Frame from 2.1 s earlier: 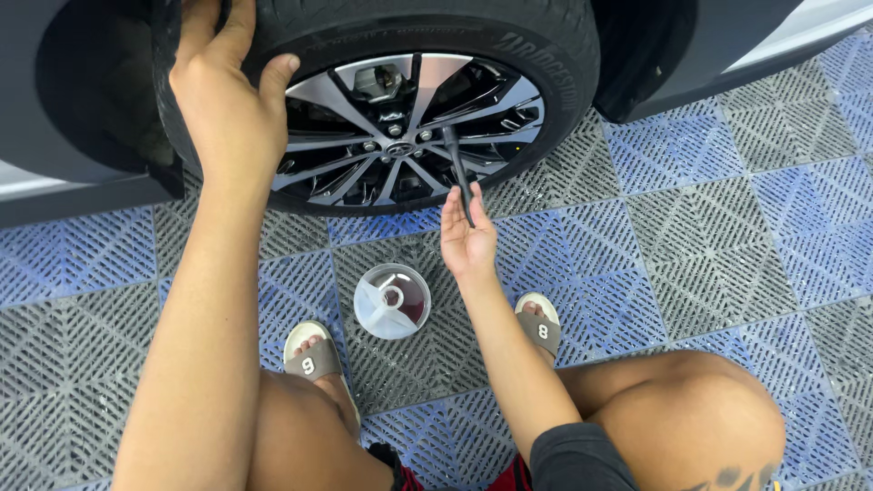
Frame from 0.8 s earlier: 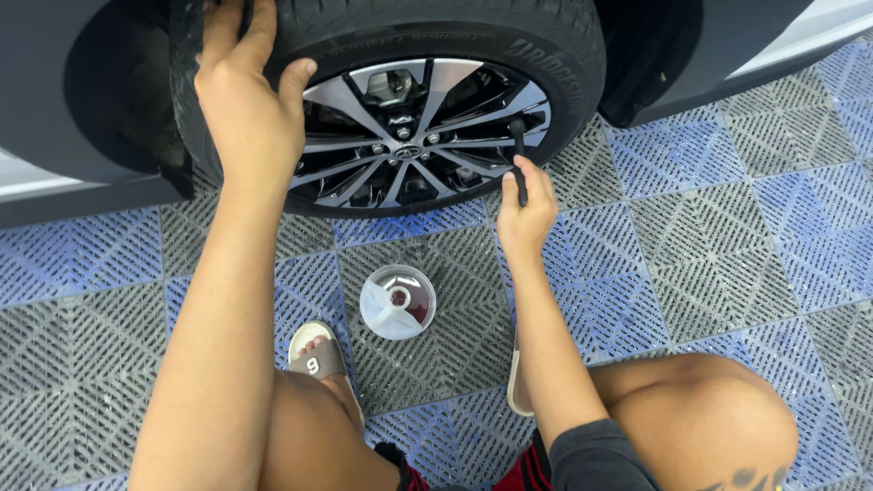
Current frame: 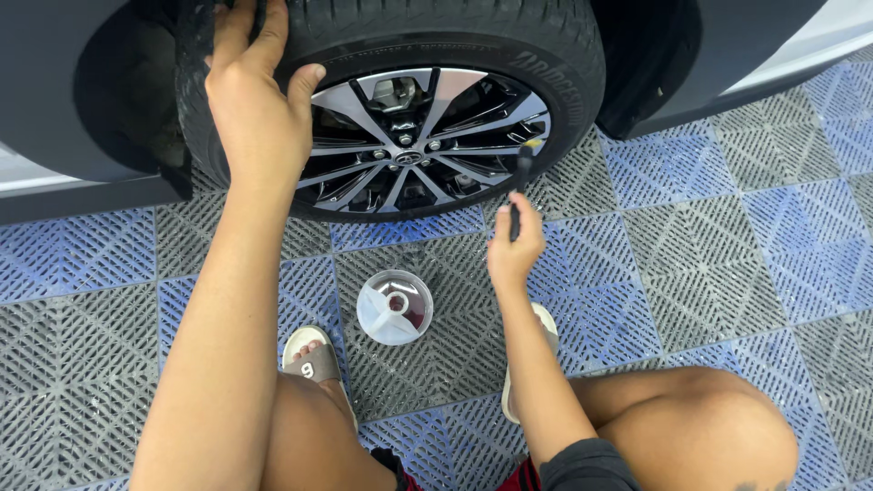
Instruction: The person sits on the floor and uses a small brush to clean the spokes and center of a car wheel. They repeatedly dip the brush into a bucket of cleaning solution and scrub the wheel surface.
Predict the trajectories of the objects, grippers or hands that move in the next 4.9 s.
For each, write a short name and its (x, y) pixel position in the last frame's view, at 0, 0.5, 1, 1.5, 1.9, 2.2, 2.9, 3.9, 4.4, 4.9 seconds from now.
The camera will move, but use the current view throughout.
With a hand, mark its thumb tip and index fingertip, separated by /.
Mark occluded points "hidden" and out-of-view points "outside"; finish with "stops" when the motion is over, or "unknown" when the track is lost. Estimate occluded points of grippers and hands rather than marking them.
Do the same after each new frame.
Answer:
black detailing brush with yellow bristles: (521, 187) (542, 174) (502, 181) (534, 183) (520, 179) (516, 176) (497, 172) (481, 180) (511, 170) (535, 182)
right hand: (505, 209)/(511, 198) (528, 199)/(531, 186) (492, 213)/(495, 200) (522, 214)/(527, 199) (543, 219)/(528, 203) (537, 207)/(516, 194) (520, 196)/(503, 180) (492, 198)/(489, 183) (504, 183)/(525, 165) (519, 210)/(539, 192)

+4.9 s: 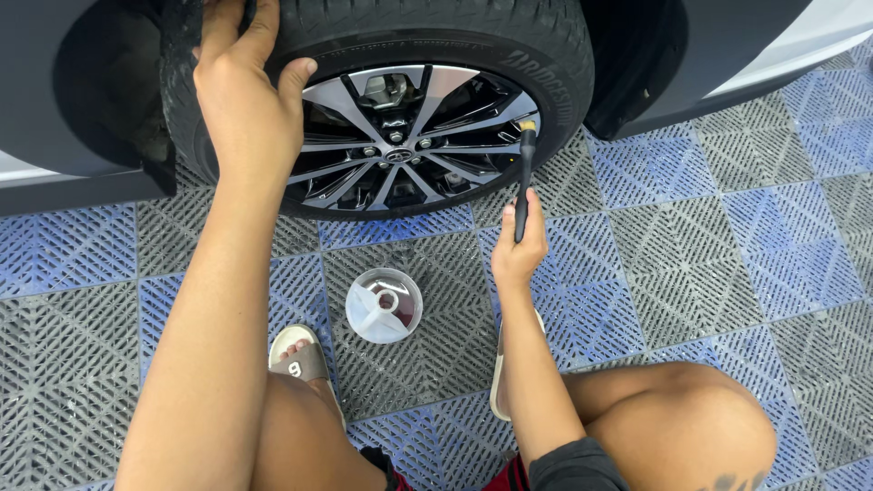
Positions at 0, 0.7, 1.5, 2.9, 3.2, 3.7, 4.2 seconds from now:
black detailing brush with yellow bristles: (524, 181) (502, 181) (506, 191) (465, 175) (463, 176) (501, 170) (528, 177)
right hand: (509, 208)/(528, 190) (491, 206)/(510, 186) (495, 212)/(510, 197) (490, 191)/(471, 182) (491, 191)/(470, 184) (524, 191)/(502, 178) (548, 215)/(522, 203)

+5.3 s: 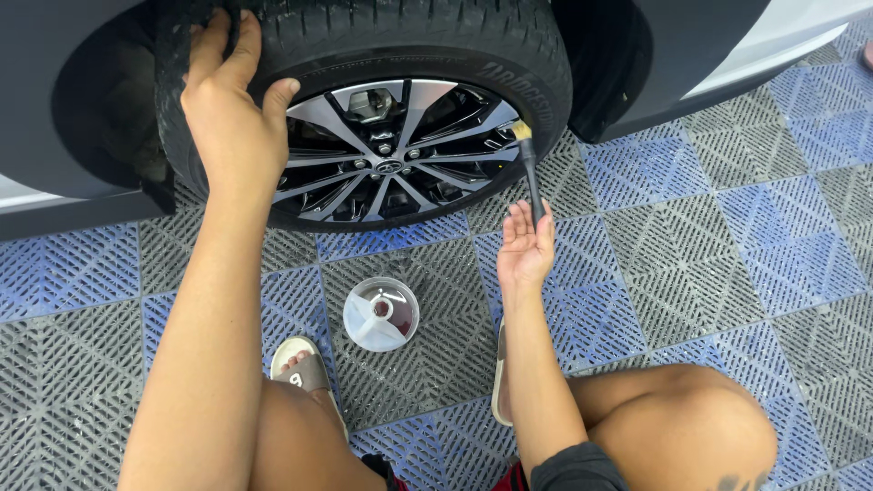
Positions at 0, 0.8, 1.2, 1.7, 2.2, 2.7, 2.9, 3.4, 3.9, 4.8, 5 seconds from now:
black detailing brush with yellow bristles: (532, 176) (479, 190) (433, 196) (442, 387) (483, 383) (421, 284) (407, 317) (464, 252) (524, 193) (513, 203) (495, 205)
left hand: (291, 93)/(249, 16) (297, 88)/(252, 16) (296, 90)/(252, 17) (300, 88)/(256, 15) (305, 86)/(261, 12) (308, 77)/(276, 25) (307, 84)/(271, 28) (295, 88)/(257, 26) (291, 91)/(250, 32) (284, 91)/(244, 15) (291, 89)/(245, 17)
right hand: (552, 216)/(543, 198) (469, 223)/(486, 203) (428, 218)/(440, 197) (428, 399)/(448, 365) (457, 355)/(460, 329) (424, 289)/(420, 277) (403, 324)/(399, 312) (492, 242)/(487, 243) (531, 212)/(532, 200) (508, 221)/(516, 209) (492, 220)/(497, 208)

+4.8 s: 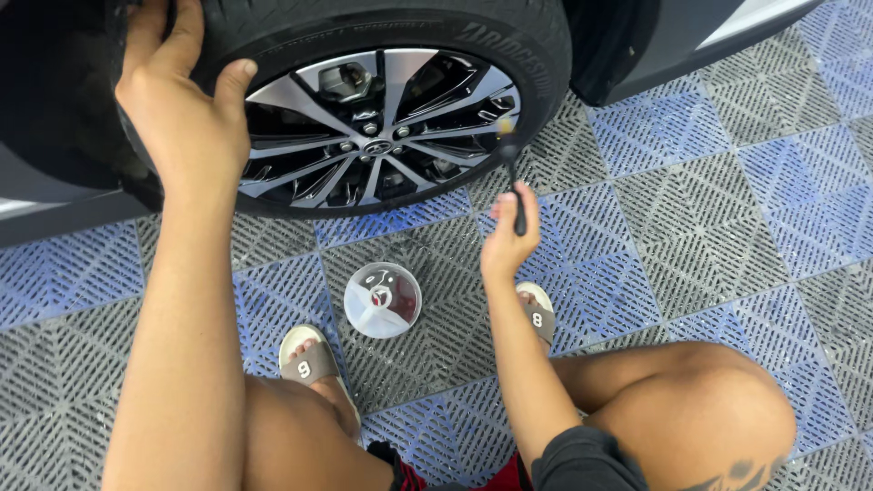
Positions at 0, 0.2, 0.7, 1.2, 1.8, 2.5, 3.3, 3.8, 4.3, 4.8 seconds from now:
black detailing brush with yellow bristles: (514, 176) (495, 179) (436, 187) (435, 187) (503, 185) (457, 184) (454, 174) (516, 185) (465, 187) (510, 181)
left hand: (252, 73)/outside (258, 70)/outside (259, 72)/outside (261, 71)/(206, 10) (260, 67)/(202, 6) (258, 73)/(206, 13) (257, 73)/(205, 13) (255, 73)/(205, 5) (259, 73)/(212, 21) (257, 75)/(210, 19)
right hand: (510, 196)/(518, 182) (493, 196)/(498, 182) (439, 208)/(445, 191) (444, 208)/(446, 193) (505, 192)/(506, 182) (462, 207)/(465, 192) (485, 186)/(467, 178) (520, 192)/(520, 183) (467, 203)/(470, 192) (508, 199)/(514, 187)

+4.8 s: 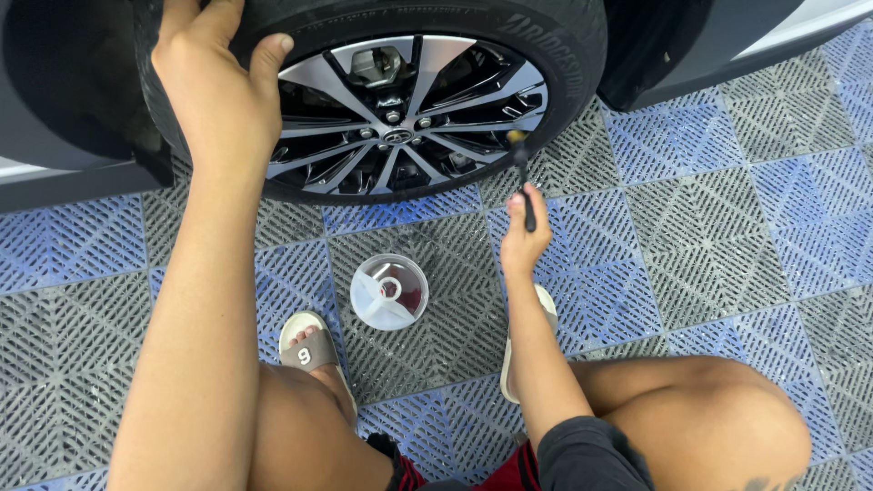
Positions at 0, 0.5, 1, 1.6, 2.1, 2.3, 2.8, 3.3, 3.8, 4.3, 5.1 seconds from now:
black detailing brush with yellow bristles: (524, 180) (519, 186) (510, 177) (520, 188) (466, 167) (473, 168) (475, 160) (519, 167) (487, 183) (521, 185) (534, 180)
right hand: (520, 198)/(527, 186) (536, 205)/(530, 194) (537, 200)/(516, 179) (533, 197)/(530, 186) (500, 182)/(479, 171) (509, 180)/(487, 173) (513, 164)/(493, 162) (529, 173)/(521, 165) (492, 197)/(494, 187) (516, 197)/(521, 185) (566, 206)/(549, 193)

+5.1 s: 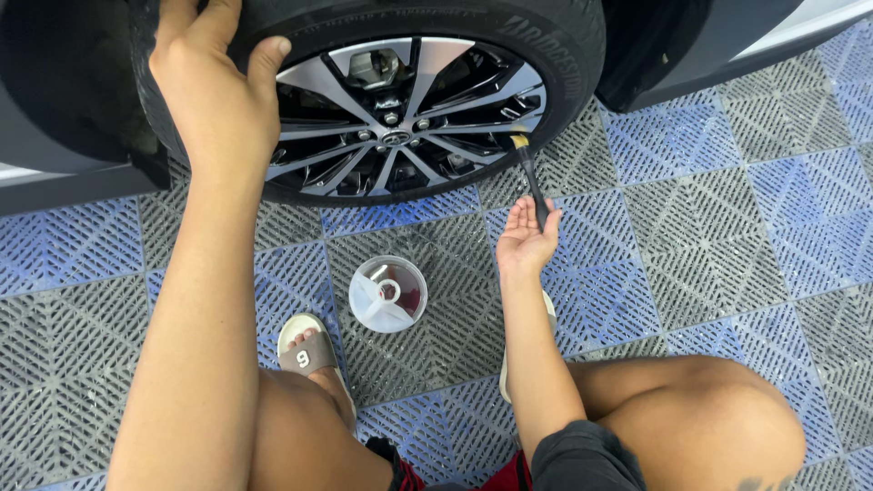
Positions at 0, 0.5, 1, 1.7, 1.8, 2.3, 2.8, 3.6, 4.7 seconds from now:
black detailing brush with yellow bristles: (532, 181) (506, 179) (514, 188) (475, 174) (463, 174) (471, 164) (510, 177) stops
right hand: (565, 207)/(548, 193) (531, 203)/(516, 189) (547, 216)/(531, 201) (508, 187)/(483, 173) (496, 187)/(473, 176) (509, 175)/(489, 168) (503, 189)/(512, 179) (503, 180)/(511, 169) (533, 198)/(515, 179)

